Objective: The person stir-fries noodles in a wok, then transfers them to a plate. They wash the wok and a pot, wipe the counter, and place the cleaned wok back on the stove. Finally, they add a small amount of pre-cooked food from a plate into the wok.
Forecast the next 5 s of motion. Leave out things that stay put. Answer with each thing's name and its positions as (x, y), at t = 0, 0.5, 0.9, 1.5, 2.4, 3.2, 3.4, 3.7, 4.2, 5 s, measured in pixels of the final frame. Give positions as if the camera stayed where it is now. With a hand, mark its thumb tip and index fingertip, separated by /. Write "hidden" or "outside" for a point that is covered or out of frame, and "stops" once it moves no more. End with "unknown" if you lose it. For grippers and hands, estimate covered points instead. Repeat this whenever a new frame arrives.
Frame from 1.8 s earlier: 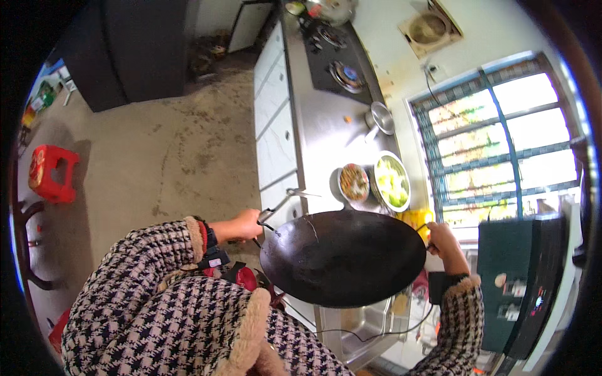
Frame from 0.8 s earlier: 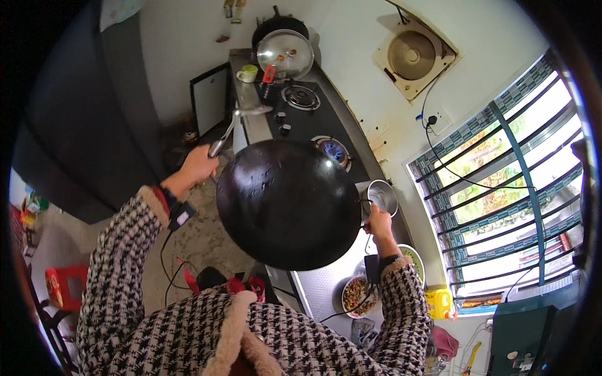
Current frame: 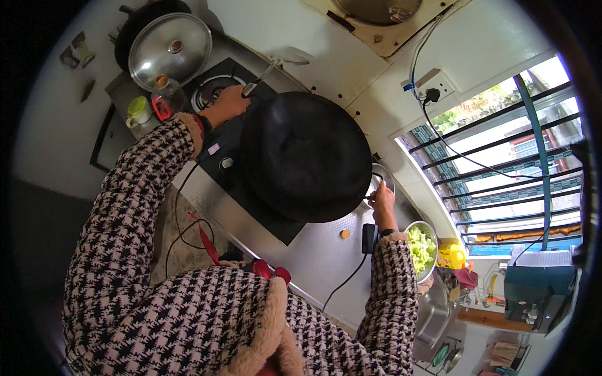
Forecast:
black wok: (307, 157) (308, 151) (339, 153) stops
metal spatula: (264, 74) (259, 70) (315, 118) (349, 186) (337, 133) (356, 202) (370, 223) stops
stove knob: (227, 163) (227, 163) (227, 163) (245, 162) (249, 171) (292, 184) stops
gray cloth: (413, 310) (413, 310) (413, 310) (413, 310) (413, 310) (413, 310) (413, 310) (415, 309) (402, 306) (393, 317)
left hand: (248, 100)/(243, 99) (250, 97)/(240, 93) (328, 143)/(333, 159) (243, 170)/(243, 160) (243, 174)/(247, 163) (241, 227)/(245, 226) (259, 237)/(262, 237) (310, 267)/(311, 266) (358, 291)/(357, 291) (342, 307)/(341, 308)
right hand: (383, 178)/(376, 189) (380, 166)/(380, 173) (325, 153)/(319, 152) (369, 193)/(368, 190) (345, 156)/(349, 146) (348, 209)/(329, 213) (367, 237)/(348, 239) (414, 306)/(424, 311) (396, 313)/(411, 309) (383, 332)/(394, 322)

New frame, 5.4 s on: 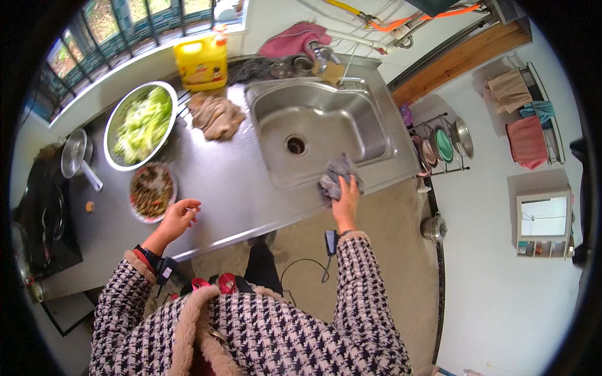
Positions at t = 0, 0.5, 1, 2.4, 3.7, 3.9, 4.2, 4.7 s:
gray cloth: (339, 179) (415, 169) (375, 136) (317, 44) stops
beige cloth: (215, 116) (208, 126) (232, 139) (108, 211) (100, 321) (88, 314) (79, 279) (90, 224)
left hand: (194, 211)/(197, 203) (229, 133)/(208, 111) (251, 162)/(246, 138) (122, 203)/(103, 197) (118, 317)/(101, 310) (103, 310)/(86, 306) (87, 263)/(74, 261) (114, 218)/(97, 202)
right hand: (334, 195)/(341, 178) (412, 166)/(421, 160) (380, 139)/(381, 127) (279, 172)/(275, 159) (194, 193)/(191, 187) (200, 196)/(196, 189) (236, 193)/(228, 188) (273, 151)/(271, 146)

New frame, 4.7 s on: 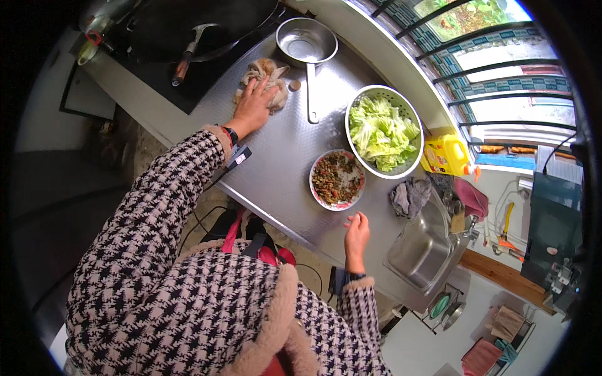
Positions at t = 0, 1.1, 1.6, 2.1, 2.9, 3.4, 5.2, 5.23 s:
metal spatula: (191, 49) (191, 49) (287, 101) (280, 80) (271, 111) (272, 82) (271, 153) (268, 148)
beige cloth: (262, 85) hidden outside stops
floral plate: (337, 180) (261, 123) (212, 69) (239, 77) (203, 74) (195, 92) (159, 105) (158, 105)
left hand: (264, 105)/(276, 86) (204, 150)/(220, 124) (176, 75)/(183, 67) (204, 80)/(211, 78) (175, 76)/(181, 66) (170, 82)/(173, 74) (132, 101)/(138, 93) (130, 101)/(137, 93)
right hand: (356, 214)/(355, 210) (317, 142)/(300, 139) (299, 142)/(311, 125) (294, 143)/(293, 123) (303, 158)/(301, 126) (293, 142)/(299, 104) (297, 197)/(299, 162) (295, 195)/(298, 159)

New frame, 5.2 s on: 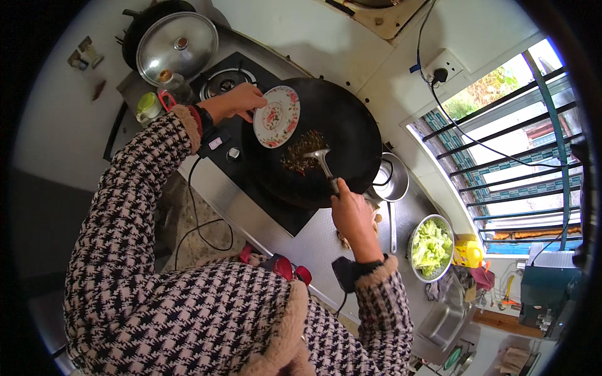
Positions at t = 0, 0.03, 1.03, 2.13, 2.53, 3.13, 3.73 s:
metal spatula: (327, 171) (327, 168) (333, 142) (335, 174) (338, 181) stops
beige cloth: (371, 222) (371, 222) (371, 222) (371, 222) (375, 216) (378, 211) (413, 240)
floral plate: (277, 117) (276, 116) (280, 124) (267, 111) (281, 108) (325, 125) (339, 242)
left hand: (265, 104)/(264, 103) (264, 103)/(263, 103) (269, 110)/(267, 111) (251, 99)/(250, 100) (253, 93)/(259, 98) (302, 105)/(310, 115) (364, 216)/(358, 222)
right hand: (335, 197)/(342, 178) (334, 196)/(341, 178) (336, 177)/(347, 158) (340, 201)/(348, 185) (362, 206)/(372, 197) (371, 224)/(375, 221) (393, 222)/(388, 219)

